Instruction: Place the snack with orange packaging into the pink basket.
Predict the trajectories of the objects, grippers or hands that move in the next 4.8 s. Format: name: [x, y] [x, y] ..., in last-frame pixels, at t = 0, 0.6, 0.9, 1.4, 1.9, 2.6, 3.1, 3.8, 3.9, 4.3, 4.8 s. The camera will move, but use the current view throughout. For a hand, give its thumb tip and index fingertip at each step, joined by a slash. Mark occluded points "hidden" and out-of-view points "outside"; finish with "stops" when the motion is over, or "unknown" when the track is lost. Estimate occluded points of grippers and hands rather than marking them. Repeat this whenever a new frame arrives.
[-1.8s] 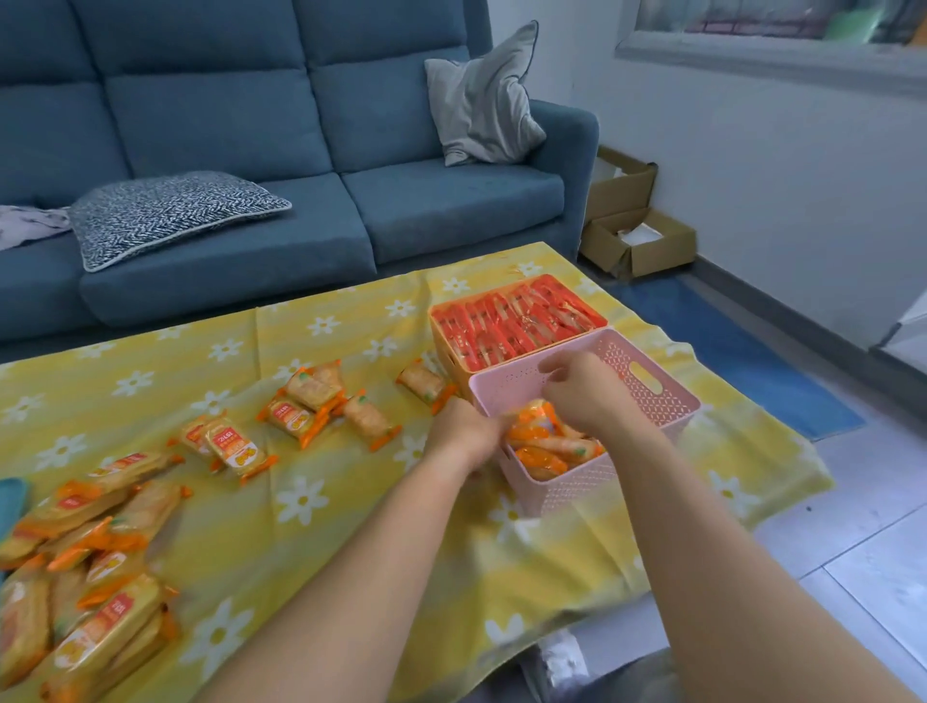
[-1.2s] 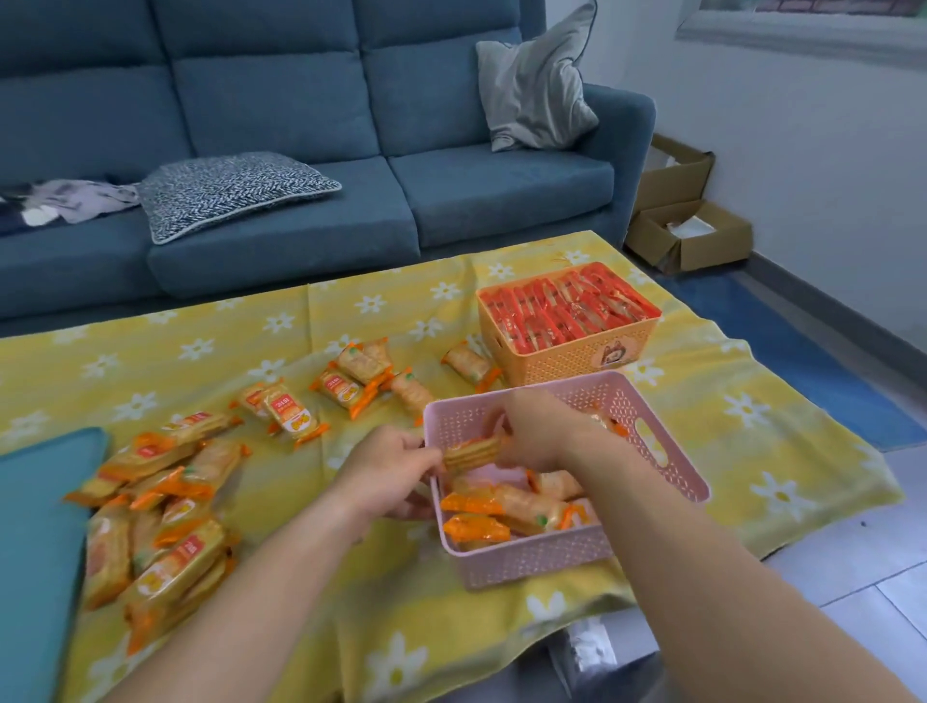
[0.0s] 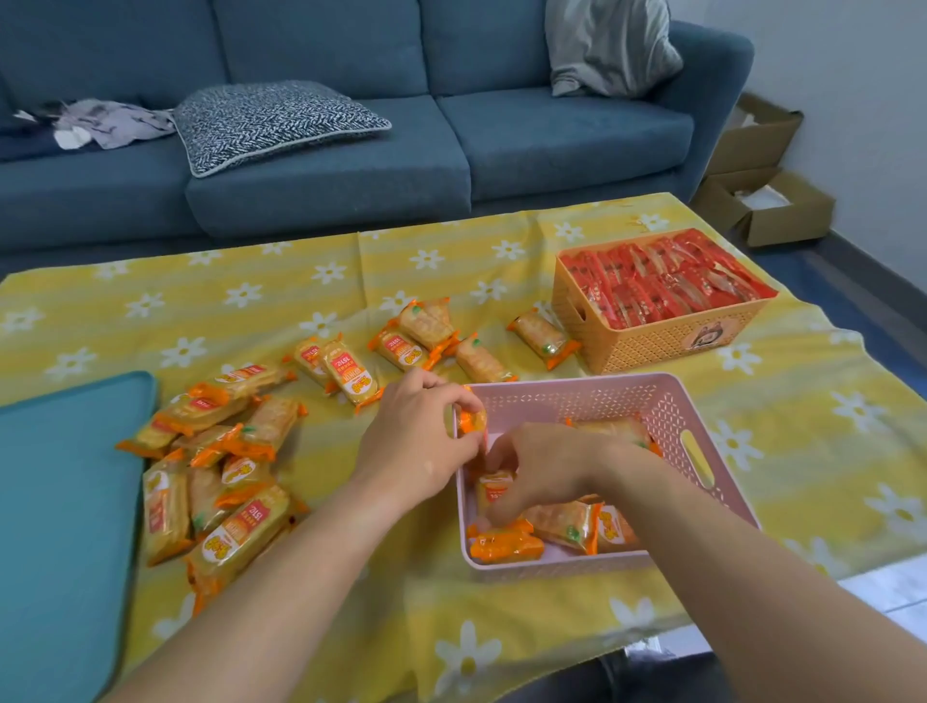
orange snack packet: [495, 493] [502, 431] [500, 438] hidden hidden hidden hidden hidden hidden hidden hidden
orange snack packet: [565, 525] [565, 525] [558, 515] [523, 438] [515, 436] hidden hidden hidden hidden hidden hidden
orange snack packet: [611, 433] [611, 433] [611, 433] [600, 437] [591, 440] [546, 409] [540, 422] hidden hidden hidden hidden
orange snack packet: [602, 479] [602, 479] [602, 479] [602, 479] [602, 479] [602, 479] [545, 489] [568, 429] [572, 431] [562, 416] [585, 382]
left hand: [482, 432]/[481, 406] [491, 443]/[506, 410] [484, 441]/[493, 419] [512, 452]/[531, 400] [508, 465]/[524, 427] [537, 467]/[555, 400] [524, 472]/[545, 414] [526, 470]/[560, 408] [526, 470]/[559, 409] [530, 473]/[558, 412] [527, 464]/[538, 378]
right hand: [475, 522]/[489, 473] [518, 408]/[518, 443] [554, 539]/[558, 495] [524, 436]/[516, 446] [606, 448]/[606, 441] [545, 455]/[563, 451] [555, 487]/[590, 478] [558, 452]/[573, 423] [559, 449]/[575, 436] [588, 436]/[592, 415] [572, 418]/[590, 418]

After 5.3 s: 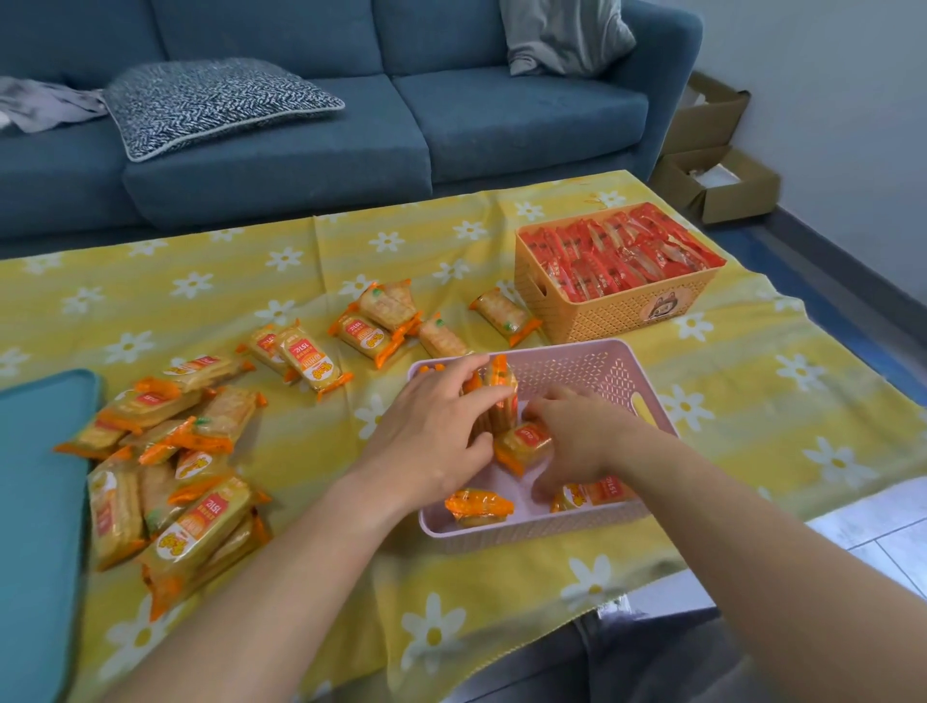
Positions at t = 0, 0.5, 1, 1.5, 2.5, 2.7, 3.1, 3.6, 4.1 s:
orange snack packet: [501, 393] [505, 401] [498, 396] hidden hidden hidden hidden [530, 396] [530, 396]
orange snack packet: [523, 446] [567, 379] [521, 396] [522, 401] [543, 413] [546, 407] [552, 397] stops
orange snack packet: [591, 491] [591, 491] [569, 468] [547, 390] [575, 405] [575, 401] stops
orange snack packet: [478, 506] [478, 506] [478, 506] [478, 506] [634, 405] [612, 393] hidden hidden hidden
bunch of orange snack packets: [171, 525] [171, 525] [171, 525] [171, 525] [171, 525] [171, 525] [171, 525] [198, 529] [210, 523]
left hand: [485, 435]/[508, 386] [483, 438]/[505, 387] [493, 446]/[530, 384] [511, 440]/[533, 406] [562, 335]/[586, 334] [570, 393]/[577, 371] [519, 382]/[538, 371] [104, 573]/[132, 533] [184, 493]/[112, 469]
right hand: [534, 493]/[530, 422] [563, 411]/[580, 416] [551, 478]/[568, 436] [556, 400]/[534, 394] [625, 391]/[635, 380] [620, 378]/[647, 379] [624, 384]/[628, 386] [289, 538]/[228, 487] [240, 586]/[241, 528]

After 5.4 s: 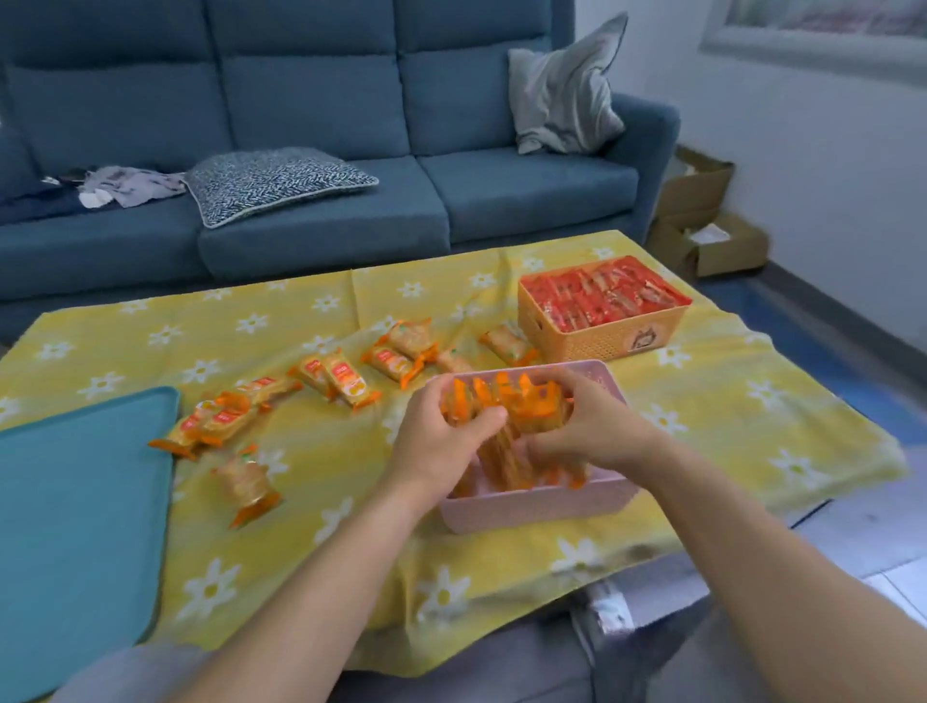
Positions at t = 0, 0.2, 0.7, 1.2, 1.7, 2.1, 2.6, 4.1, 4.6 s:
bunch of orange snack packets: [510, 442] [526, 455] [540, 462] [526, 466] [529, 465] [514, 446] [450, 432] [486, 455] [492, 454]
left hand: [513, 406]/[465, 377] [487, 404]/[486, 389] [549, 362]/[578, 359] [541, 396]/[570, 374] [533, 447]/[547, 428] [516, 408]/[516, 386] [395, 377]/[389, 394] [476, 425]/[474, 412] [473, 437]/[474, 422]
right hand: [515, 457]/[523, 393] [575, 369]/[583, 350] [559, 446]/[568, 434] [613, 373]/[624, 372] [608, 362]/[585, 372] [513, 429]/[510, 386] [441, 458]/[453, 435] [487, 441]/[480, 452] [499, 465]/[534, 448]

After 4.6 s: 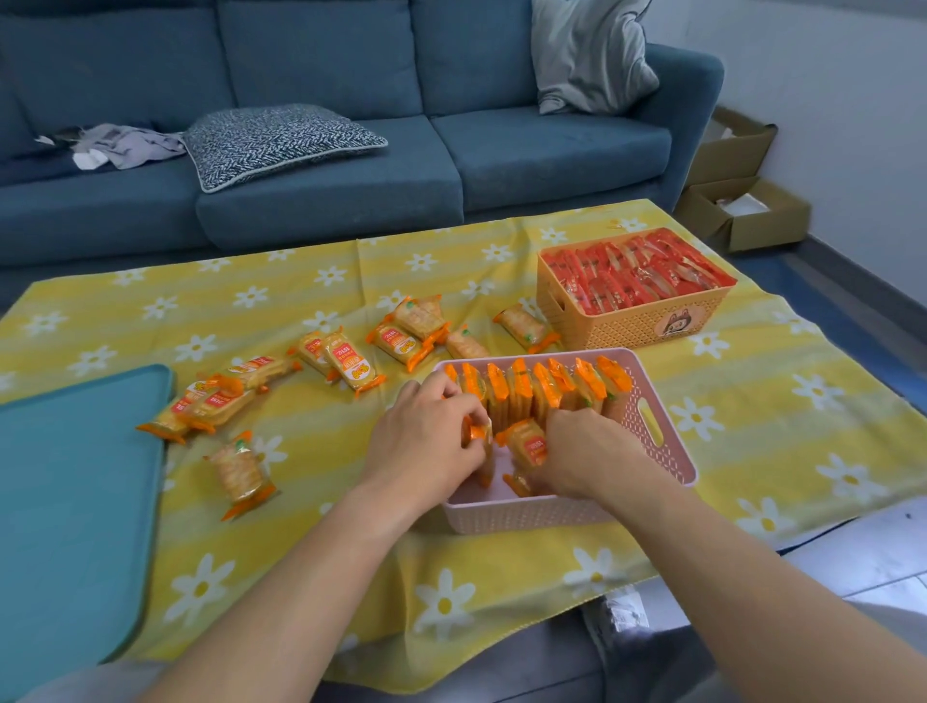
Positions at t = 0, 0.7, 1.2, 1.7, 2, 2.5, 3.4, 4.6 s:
bunch of orange snack packets: [504, 452] [507, 455] [519, 455] [530, 460] [530, 460] [540, 439] [501, 429] [501, 429]
bunch of orange snack packets: [214, 399] [214, 399] [214, 399] [214, 399] [214, 399] [214, 399] [214, 399] [238, 401]
pair of orange snack packets: [339, 358] [339, 358] [339, 358] [339, 358] [339, 358] [339, 358] [339, 358] [289, 348]
left hand: [483, 434]/[484, 417] [495, 441]/[506, 418] [492, 443]/[499, 424] [517, 450]/[527, 434] [517, 447]/[527, 431] [531, 441]/[534, 428] [292, 463]/[287, 436] [248, 387]/[224, 394]
right hand: [511, 465]/[551, 445] [516, 471]/[514, 448] [553, 439]/[553, 448] [572, 473]/[577, 465] [570, 481]/[589, 473] [544, 458]/[574, 458] [362, 426]/[362, 433] [286, 351]/[284, 349]

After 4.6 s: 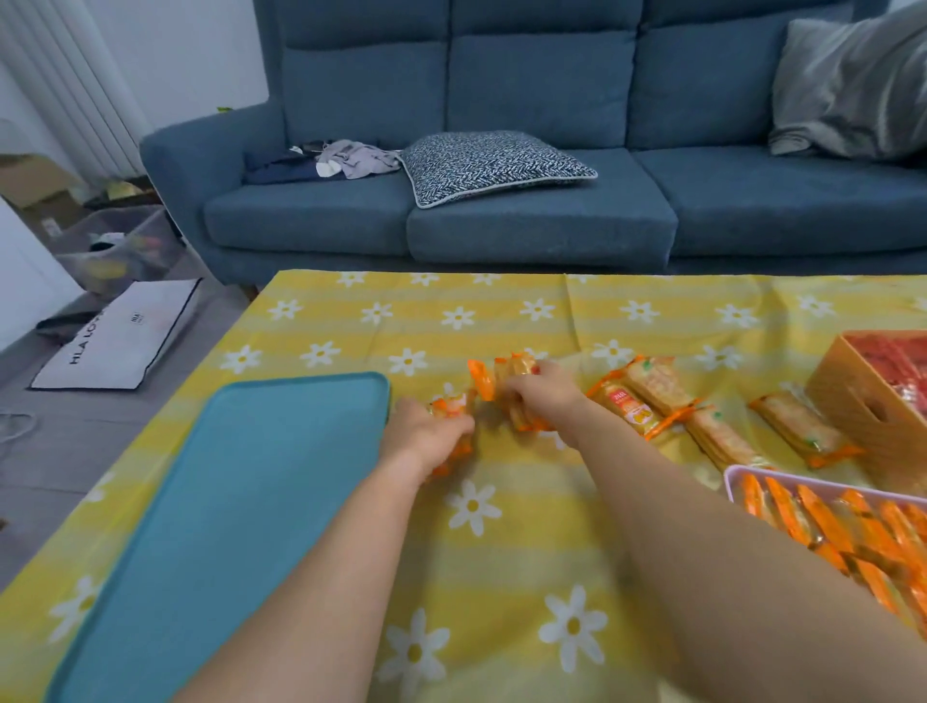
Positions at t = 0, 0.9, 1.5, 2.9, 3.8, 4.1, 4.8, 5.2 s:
bunch of orange snack packets: [869, 580] [869, 580] [869, 580] [852, 616] [875, 627] [868, 624] [857, 623] [882, 625]
bunch of orange snack packets: [450, 432] outside outside [925, 692] outside outside outside outside
pair of orange snack packets: [514, 388] outside hidden hidden hidden hidden hidden hidden
left hand: [472, 424]/[440, 422] outside [836, 619]/[881, 640] [841, 686]/[845, 621] [846, 646]/[855, 649] [843, 642]/[853, 640] [926, 689]/[900, 623] [907, 681]/[895, 649]
right hand: [509, 391]/[512, 390] outside outside [917, 655]/[901, 612] outside outside [925, 668]/[910, 627] outside

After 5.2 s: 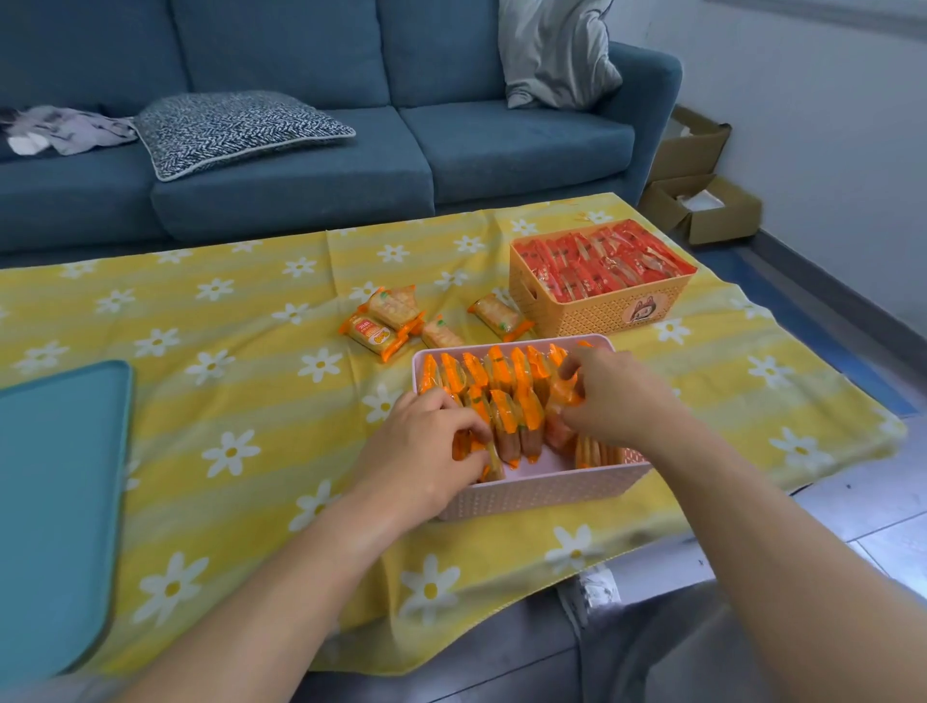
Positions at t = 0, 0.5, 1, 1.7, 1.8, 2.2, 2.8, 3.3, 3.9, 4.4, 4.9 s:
bunch of orange snack packets: [495, 423] [492, 422] [490, 424] [507, 414] [506, 416] [508, 408] [504, 405] [503, 401] hidden hidden hidden
bunch of orange snack packets: [579, 432] [561, 443] [527, 449] [550, 454] [550, 454] [553, 450] [567, 438] [568, 449] [559, 430] [546, 424] [545, 436]
left hand: [494, 448]/[494, 433] [494, 446]/[491, 433] [511, 419]/[508, 402] [510, 444]/[516, 424] [510, 445]/[512, 407] [509, 438]/[532, 418] [510, 436]/[531, 414] [510, 451]/[549, 430] [538, 436]/[549, 396] [539, 432]/[538, 397] [535, 435]/[533, 396]
right hand: [566, 408]/[567, 391] [574, 415]/[528, 426] [540, 417]/[510, 426] [535, 421]/[553, 412] [532, 419]/[538, 422] [570, 440]/[548, 419] [597, 405]/[584, 399] [563, 425]/[590, 419] [576, 418]/[582, 411] [554, 401]/[559, 423] [559, 406]/[571, 420]

